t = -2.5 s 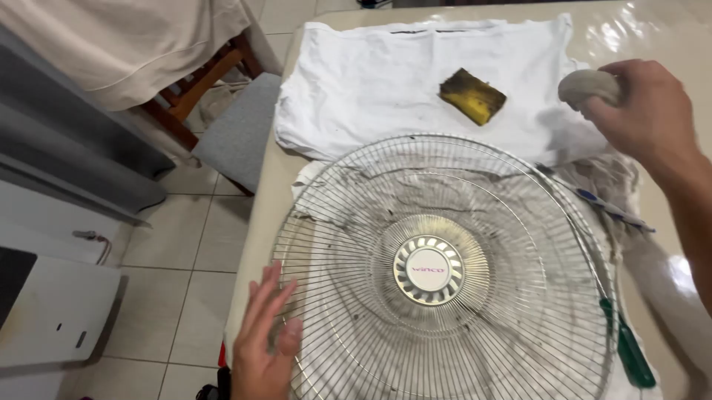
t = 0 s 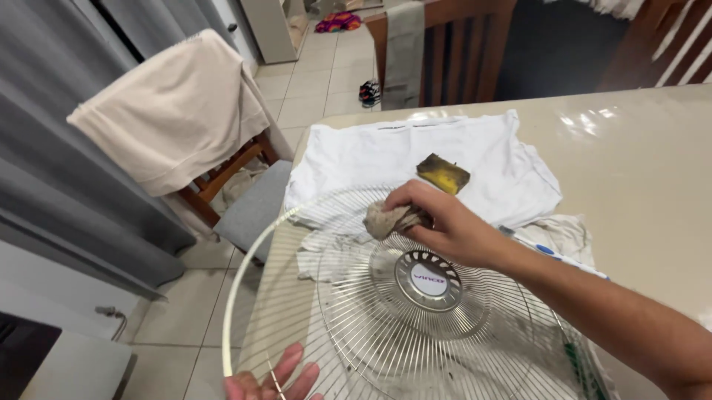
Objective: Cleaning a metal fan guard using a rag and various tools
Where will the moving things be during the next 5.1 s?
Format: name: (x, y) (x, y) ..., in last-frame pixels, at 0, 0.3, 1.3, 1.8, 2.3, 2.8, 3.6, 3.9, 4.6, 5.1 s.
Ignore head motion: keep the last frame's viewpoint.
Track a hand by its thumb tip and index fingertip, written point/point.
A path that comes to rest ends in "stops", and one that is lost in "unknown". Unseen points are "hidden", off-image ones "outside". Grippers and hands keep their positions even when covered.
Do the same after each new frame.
round wire fan guard: (406, 291) (319, 227) (357, 174) (381, 179) (388, 184) (396, 191) (380, 199) (355, 197) (350, 214) (323, 206)
small crumpled grey rag: (389, 220) (428, 106) (424, 90) (379, 60) (359, 88) (340, 142) (261, 163) (307, 191) (234, 183) (365, 199)
left hand: (218, 372)/(246, 392) outside/(77, 211) outside/(218, 62) outside/(265, 39) outside/(245, 34) outside/(254, 30) outside/(277, 24) outside/(260, 31) outside/(257, 29) (224, 8)/(216, 57)
right hand: (403, 225)/(386, 208) (416, 148)/(427, 111) (407, 176)/(403, 149) (380, 64)/(367, 27) (363, 107)/(358, 88) (358, 147)/(326, 141) (305, 164)/(284, 160) (338, 192)/(315, 188) (264, 182)/(248, 189) (361, 207)/(364, 207)

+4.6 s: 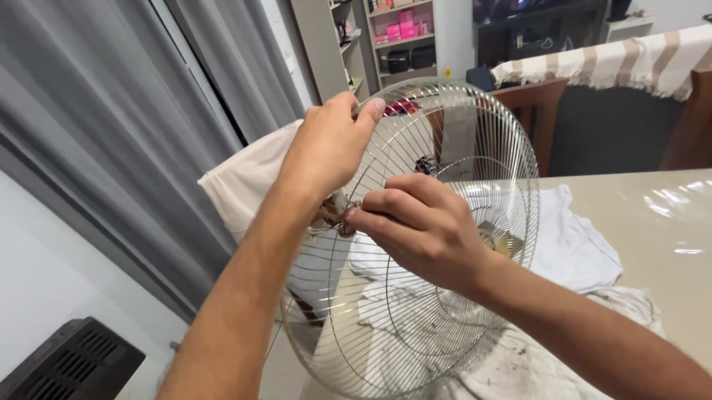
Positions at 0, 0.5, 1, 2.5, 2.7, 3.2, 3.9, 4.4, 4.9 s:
round wire fan guard: (412, 256) (392, 247) (392, 245) (387, 252) (383, 255) (379, 254) (385, 249) (388, 245) (391, 244)
small crumpled grey rag: (348, 216) (426, 239) (414, 233) (321, 315) (405, 280) (388, 303) (395, 330) (421, 333) (424, 340)
left hand: (376, 100)/(360, 126) (346, 117)/(331, 142) (351, 106)/(335, 142) (321, 126)/(304, 155) (315, 132)/(296, 160) (307, 133)/(288, 159) (307, 133)/(300, 160) (306, 140)/(301, 163) (303, 140)/(300, 171)
right hand: (366, 216)/(354, 221) (423, 245)/(425, 246) (408, 260)/(398, 246) (318, 366)/(296, 354) (400, 305)/(388, 297) (381, 331)/(370, 323) (398, 358)/(385, 348) (422, 365)/(427, 370) (407, 381)/(398, 375)

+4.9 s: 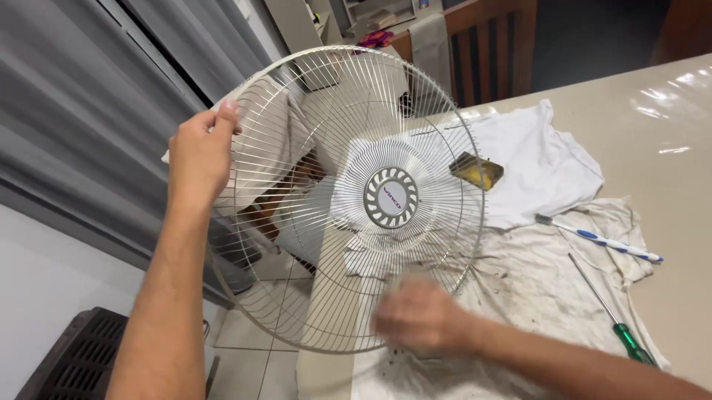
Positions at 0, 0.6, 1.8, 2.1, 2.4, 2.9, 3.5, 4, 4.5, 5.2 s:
round wire fan guard: (356, 200) (346, 208) (346, 212) (337, 224) (340, 226) (335, 232) stops
small crumpled grey rag: (398, 291) (399, 283) (399, 234) (429, 292) (403, 253) (425, 293) (391, 288) (377, 270) (409, 301) (399, 239)
left hand: (233, 102)/(242, 138) (221, 120)/(234, 155) (245, 135)/(230, 165) (241, 163)/(225, 187) (239, 170)/(221, 191) (238, 182)/(220, 199) (238, 184)/(217, 199) (234, 180)/(219, 198) (232, 188)/(221, 209) (229, 189)/(217, 207)
right hand: (384, 333)/(376, 328) (378, 338)/(370, 333) (398, 265)/(389, 237) (434, 299)/(430, 298) (400, 256)/(392, 243) (421, 292)/(416, 287) (384, 289)/(379, 283) (369, 263)/(373, 263) (403, 281)/(408, 296) (397, 234)/(394, 230)

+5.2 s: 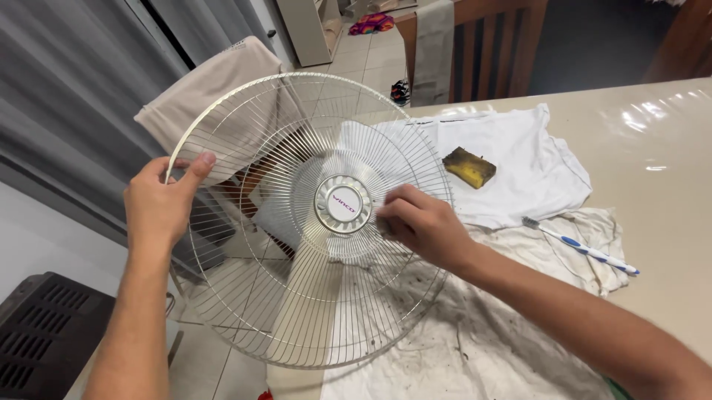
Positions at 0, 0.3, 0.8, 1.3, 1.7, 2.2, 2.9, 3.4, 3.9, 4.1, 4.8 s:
small crumpled grey rag: (389, 226) (441, 237) (418, 226) (404, 213) (425, 196) (430, 199) (453, 217) (451, 220) (456, 224) (442, 220) (452, 223)
left hand: (211, 154)/(196, 173) (211, 155)/(195, 173) (210, 153)/(193, 171) (207, 159)/(189, 174) (209, 153)/(187, 168) (205, 155)/(185, 168) (200, 163)/(181, 175) (201, 162)/(179, 175) stops
right hand: (387, 220)/(385, 216) (438, 234)/(436, 226) (411, 224)/(413, 214) (398, 206)/(402, 201) (416, 195)/(415, 191) (417, 200)/(417, 199) (441, 225)/(436, 206) (442, 225)/(438, 215) (442, 225)/(438, 219) (428, 222)/(426, 215) (446, 224)/(446, 218)

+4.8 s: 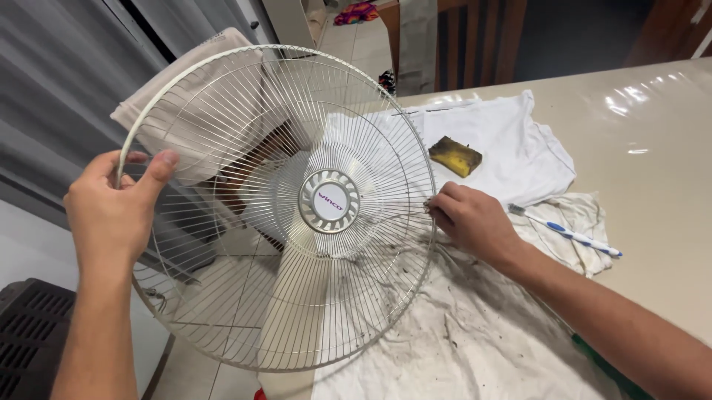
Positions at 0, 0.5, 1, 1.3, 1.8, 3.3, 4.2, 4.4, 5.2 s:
small crumpled grey rag: (436, 209) (435, 218) (441, 214) (430, 217) (431, 224) (431, 245) (418, 241) (435, 260) (420, 257)
right hand: (430, 211)/(430, 204) (420, 220)/(418, 210) (431, 214)/(430, 211) (417, 217)/(417, 212) (416, 225)/(416, 216) (417, 248)/(416, 244) (403, 240)/(402, 234) (424, 258)/(423, 257) (411, 260)/(411, 259)

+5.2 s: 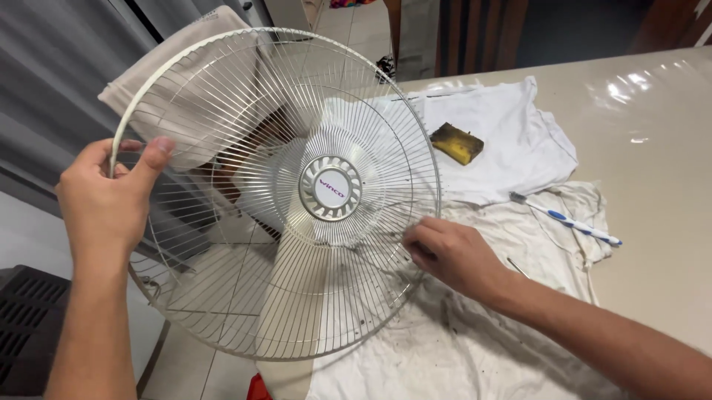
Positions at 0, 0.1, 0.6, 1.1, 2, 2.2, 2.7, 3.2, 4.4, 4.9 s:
small crumpled grey rag: (421, 250) (435, 261) (434, 267) (389, 206) (391, 199) (397, 229) (372, 128) (429, 188) (463, 130) (439, 146)
left hand: (170, 141)/(146, 154) (169, 144)/(147, 157) (166, 145)/(145, 158) (164, 145)/(138, 155) (164, 143)/(135, 150) (162, 143)/(135, 150) (160, 140)/(131, 142) (150, 151)/(127, 154) (146, 149)/(121, 144) (146, 148)/(118, 145)
right hand: (412, 253)/(412, 252) (423, 260)/(424, 261) (424, 267)/(424, 268) (376, 198)/(375, 198) (383, 193)/(384, 199) (389, 232)/(390, 232) (377, 159)/(375, 140) (443, 171)/(428, 155) (453, 154)/(446, 137) (440, 168)/(432, 155)

